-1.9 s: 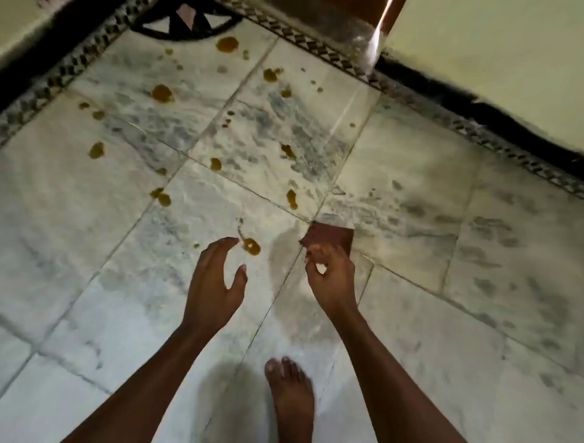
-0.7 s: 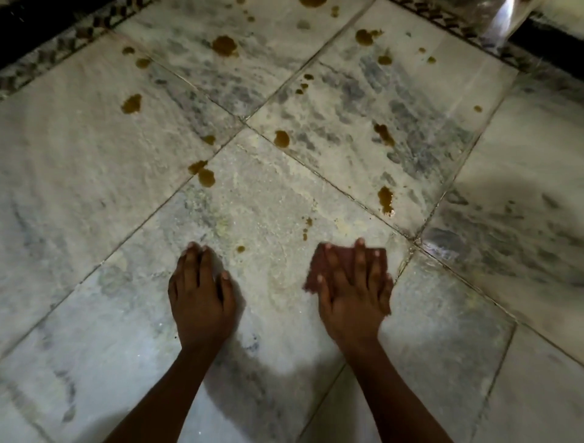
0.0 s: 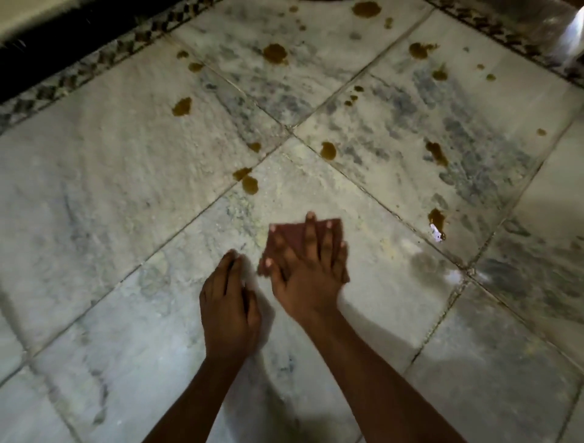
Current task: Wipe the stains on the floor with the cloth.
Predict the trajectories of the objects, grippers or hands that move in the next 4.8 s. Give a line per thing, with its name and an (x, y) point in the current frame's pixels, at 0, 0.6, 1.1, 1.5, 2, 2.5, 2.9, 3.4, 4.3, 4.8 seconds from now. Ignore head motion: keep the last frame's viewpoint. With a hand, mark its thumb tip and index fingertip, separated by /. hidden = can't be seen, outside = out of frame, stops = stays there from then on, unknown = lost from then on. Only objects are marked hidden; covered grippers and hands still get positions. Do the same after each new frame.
small maroon cloth: (304, 250) (304, 294) (305, 281) (273, 254) (255, 218) (227, 198) (233, 152) (226, 152) (191, 109) (179, 100)
left hand: (247, 284)/(237, 254) (195, 243)/(177, 222) (193, 242)/(176, 219) (186, 242)/(174, 218) (183, 243)/(159, 223) (183, 242)/(160, 222) (185, 243)/(162, 222) (119, 187)/(102, 165) (110, 170)/(94, 153) (112, 173)/(94, 153)
right hand: (275, 260)/(282, 227) (274, 317)/(277, 278) (275, 300)/(281, 261) (244, 270)/(249, 233) (230, 238)/(230, 201) (207, 224)/(197, 191) (199, 156)/(211, 131) (195, 162)/(200, 139) (160, 111)/(173, 93) (148, 103)/(160, 83)

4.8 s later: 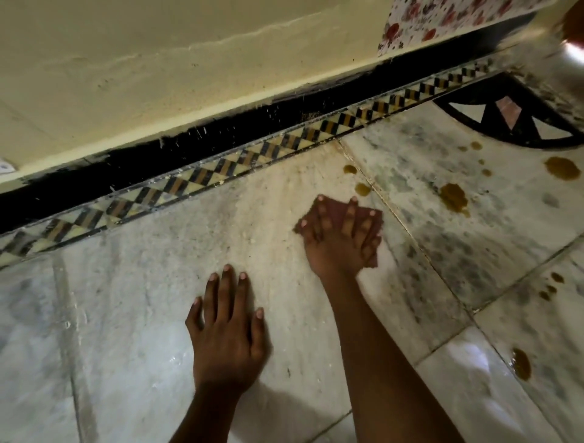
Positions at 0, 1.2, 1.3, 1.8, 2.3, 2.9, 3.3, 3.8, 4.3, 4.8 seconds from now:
small maroon cloth: (340, 229) (314, 243) (301, 229) (298, 223) (345, 235) (386, 225) (346, 178) (316, 170) (296, 164) (304, 165)
left hand: (255, 312)/(239, 276) (255, 310)/(222, 276) (256, 311)/(223, 277) (255, 312)/(225, 277) (257, 311)/(227, 278) (282, 217)/(262, 190) stops
right hand: (307, 224)/(324, 201) (279, 241)/(293, 213) (260, 225)/(276, 203) (267, 224)/(275, 197) (312, 233)/(322, 208) (362, 236)/(361, 211) (322, 180)/(328, 155) (292, 177)/(292, 151) (272, 172)/(268, 149) (279, 168)/(284, 142)

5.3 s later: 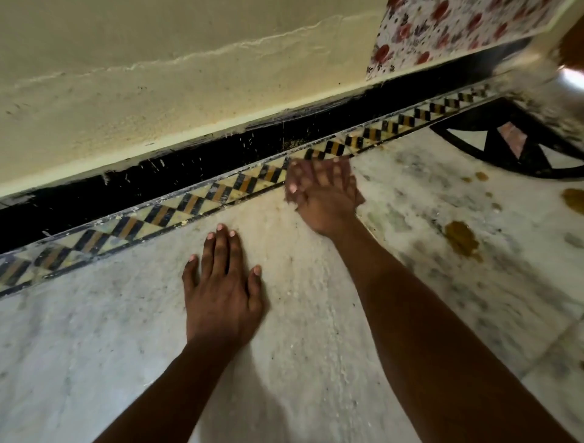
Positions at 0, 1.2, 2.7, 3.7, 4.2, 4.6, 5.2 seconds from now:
small maroon cloth: (322, 182) (401, 239) (423, 213) (430, 239) (438, 266) (471, 331) (459, 372)
left hand: (255, 267)/(230, 231) (254, 266)/(231, 233) (254, 266)/(231, 232) (256, 267)/(233, 232) (269, 276)/(256, 241) (358, 433)/(336, 367) (353, 426)/(337, 361)
right hand: (296, 188)/(302, 157) (375, 234)/(382, 210) (393, 196)/(416, 179) (404, 225)/(418, 212) (405, 250)/(420, 229) (441, 318)/(453, 287) (503, 346)/(477, 329)

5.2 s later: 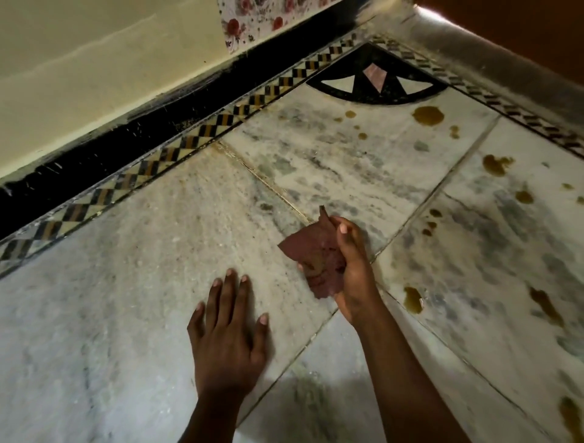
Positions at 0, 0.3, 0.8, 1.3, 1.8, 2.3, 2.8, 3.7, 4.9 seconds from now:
small maroon cloth: (315, 253) (319, 251) (326, 257) (357, 271) (369, 275) (392, 269) (406, 273) (446, 335) (516, 360)
left hand: (260, 317)/(241, 278) (259, 317)/(241, 279) (259, 317)/(241, 280) (257, 315)/(238, 277) (259, 317)/(239, 279) (258, 316)/(240, 278) (260, 315)/(241, 278) (321, 331)/(301, 287) (421, 352)/(399, 309)
right hand: (333, 224)/(326, 222) (318, 254)/(320, 237) (349, 250)/(348, 238) (333, 276)/(347, 243) (345, 275)/(358, 243) (364, 269)/(377, 240) (382, 284)/(379, 249) (416, 341)/(414, 300) (487, 360)/(489, 322)

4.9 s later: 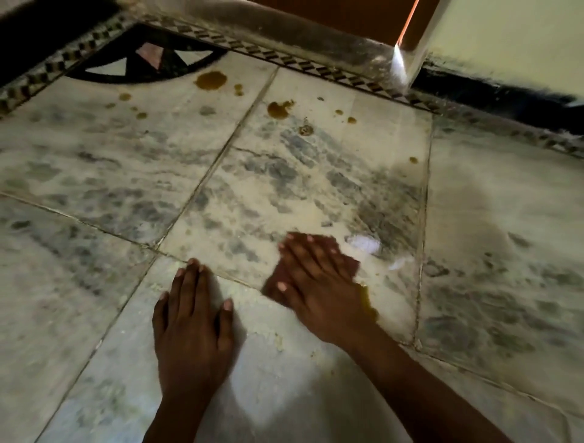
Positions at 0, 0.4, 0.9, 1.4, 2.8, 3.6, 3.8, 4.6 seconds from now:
small maroon cloth: (310, 269) (300, 283) (343, 304) (368, 311) (400, 231) (394, 224) (391, 221) (424, 214)
left hand: (222, 303)/(198, 271) (222, 304)/(198, 272) (236, 342)/(200, 306) (237, 343)/(201, 309) (304, 281)/(275, 247) (300, 277)/(274, 241) stops
right hand: (284, 281)/(286, 247) (271, 298)/(274, 259) (318, 314)/(316, 273) (343, 323)/(342, 282) (374, 223)/(381, 202) (372, 222)/(375, 200) (369, 226)/(376, 202) (398, 200)/(419, 187)

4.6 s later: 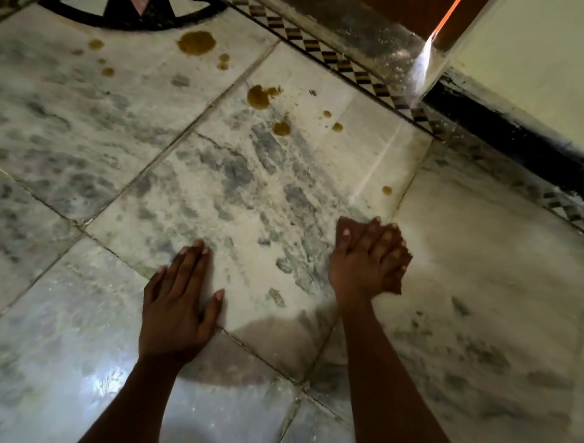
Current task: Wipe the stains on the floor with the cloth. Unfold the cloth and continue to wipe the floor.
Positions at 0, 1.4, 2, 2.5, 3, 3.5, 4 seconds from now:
small maroon cloth: (372, 255) (404, 228) (333, 219) (291, 312) (322, 345) (349, 375) (273, 404)
left hand: (216, 292)/(203, 249) (217, 292)/(203, 250) (218, 292)/(206, 251) (240, 338)/(245, 325) (337, 441)/(315, 399) (301, 400)/(304, 406) (250, 374)/(262, 389)
right hand: (350, 233)/(379, 223) (379, 204)/(406, 200) (310, 209)/(320, 193) (311, 295)/(295, 283) (350, 299)/(310, 284) (409, 319)/(334, 310) (303, 385)/(304, 381)

